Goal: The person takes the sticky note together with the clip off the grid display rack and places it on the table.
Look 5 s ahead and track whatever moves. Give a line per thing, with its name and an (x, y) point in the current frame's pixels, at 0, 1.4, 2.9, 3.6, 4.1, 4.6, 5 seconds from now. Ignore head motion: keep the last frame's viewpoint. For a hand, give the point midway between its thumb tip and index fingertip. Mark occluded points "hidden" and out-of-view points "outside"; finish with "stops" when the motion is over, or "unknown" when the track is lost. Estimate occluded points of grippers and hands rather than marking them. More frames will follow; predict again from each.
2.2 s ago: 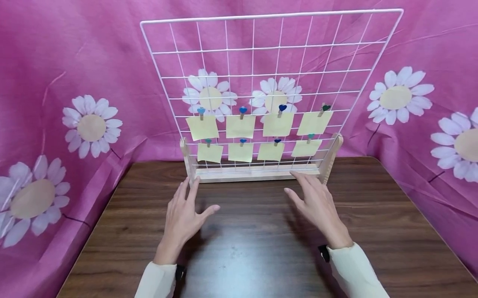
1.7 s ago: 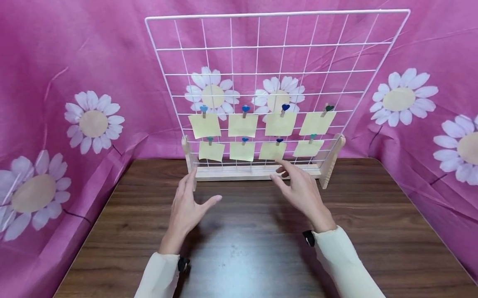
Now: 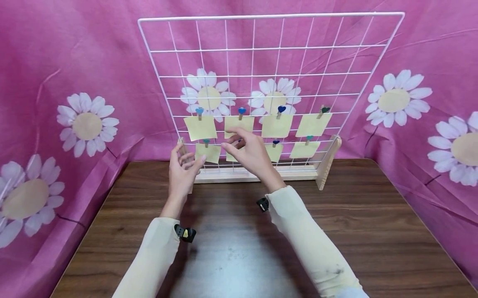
light blue heart clip: (199, 113) (199, 113) (200, 115) (202, 115) (203, 116) (218, 117) (228, 124)
left hand: (196, 149) (195, 135) (199, 135) (197, 137) (195, 138) (194, 140) (191, 143)
right hand: (227, 138) (205, 112) (199, 110) (202, 111) (203, 109) (220, 113) (231, 119)

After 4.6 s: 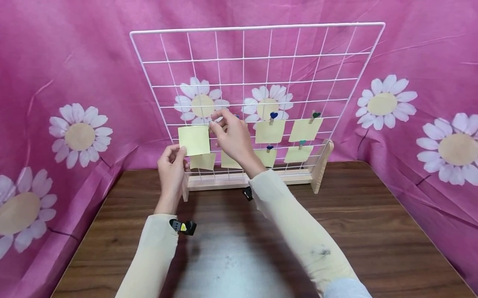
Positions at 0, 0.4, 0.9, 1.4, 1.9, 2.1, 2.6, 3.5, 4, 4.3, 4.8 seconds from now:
yellow sticky note: (194, 140) (192, 142) (190, 146) (188, 150) (188, 154) (187, 156) (187, 159) (174, 171) (172, 177) (169, 179) (169, 184)
light blue heart clip: (211, 123) (221, 130) (236, 140) (254, 145) (262, 149) (266, 151) (272, 159) (293, 168) (305, 173) (308, 174) (318, 178)
left hand: (188, 147) (185, 150) (185, 155) (183, 158) (182, 163) (181, 164) (179, 167) (166, 180) (163, 185) (160, 188) (160, 192)
right hand: (213, 120) (224, 126) (238, 136) (257, 142) (267, 146) (270, 148) (277, 156) (301, 164) (312, 169) (316, 171) (327, 174)

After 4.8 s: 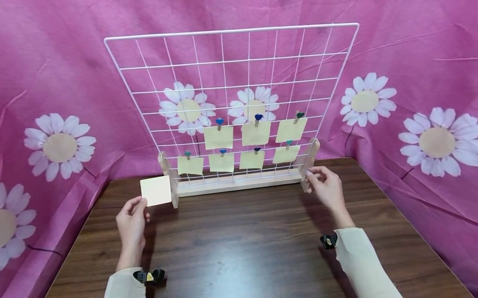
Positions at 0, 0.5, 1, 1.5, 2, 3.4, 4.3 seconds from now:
yellow sticky note: (156, 190) (153, 192) (151, 195) (152, 198) (149, 200) (150, 207) (147, 206)
light blue heart clip: (306, 177) (312, 181) (316, 186) (321, 190) (323, 194) (323, 194) hidden
left hand: (147, 200) (143, 201) (142, 205) (141, 208) (140, 212) (142, 219) (138, 215)
right hand: (314, 173) (321, 177) (327, 180) (330, 184) (332, 189) (332, 190) (326, 183)

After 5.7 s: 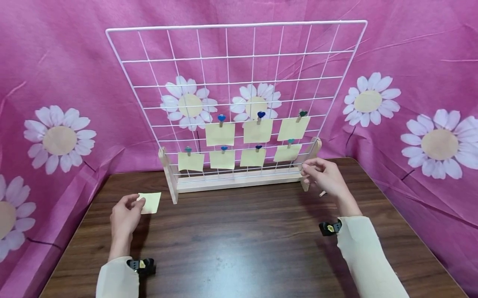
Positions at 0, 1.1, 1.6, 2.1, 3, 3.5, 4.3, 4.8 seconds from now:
left hand: (142, 199) (173, 182) (186, 177) (192, 170) (205, 157) (210, 149) (211, 142) (212, 141)
right hand: (310, 166) (291, 154) (283, 149) (273, 143) (259, 136) (251, 133) (237, 124) (230, 118)

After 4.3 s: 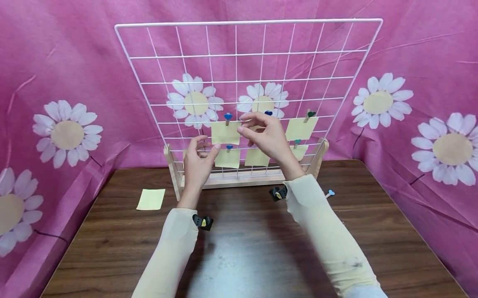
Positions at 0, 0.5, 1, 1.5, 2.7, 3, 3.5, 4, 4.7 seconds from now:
yellow sticky note: (226, 132) (226, 132) (226, 132) (226, 132) (223, 133) (222, 134) (219, 134) (219, 135) (215, 138)
blue heart clip: (228, 118) (228, 118) (228, 118) (228, 118) (227, 121) (226, 122) (227, 121) (233, 118) (244, 122)
left hand: (217, 140) (218, 139) (219, 138) (219, 138) (217, 136) (217, 136) (213, 136) (211, 137) (205, 141)
right hand: (244, 124) (236, 117) (230, 113) (228, 113) (227, 115) (227, 115) (228, 114) (236, 111) (249, 116)

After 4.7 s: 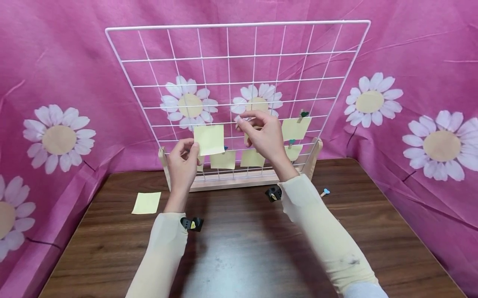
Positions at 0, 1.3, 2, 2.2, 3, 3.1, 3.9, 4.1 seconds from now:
yellow sticky note: (209, 140) (190, 156) (186, 168) (185, 169) (174, 177) (172, 177) (165, 183) (165, 186)
blue heart clip: (238, 123) (265, 146) (276, 159) (277, 159) (289, 173) (289, 173) (299, 180) (300, 181)
left hand: (200, 142) (180, 162) (176, 173) (175, 175) (163, 183) (161, 184) (156, 191) (155, 193)
right hand: (242, 117) (272, 140) (283, 152) (285, 154) (297, 168) (298, 168) (308, 176) (310, 177)

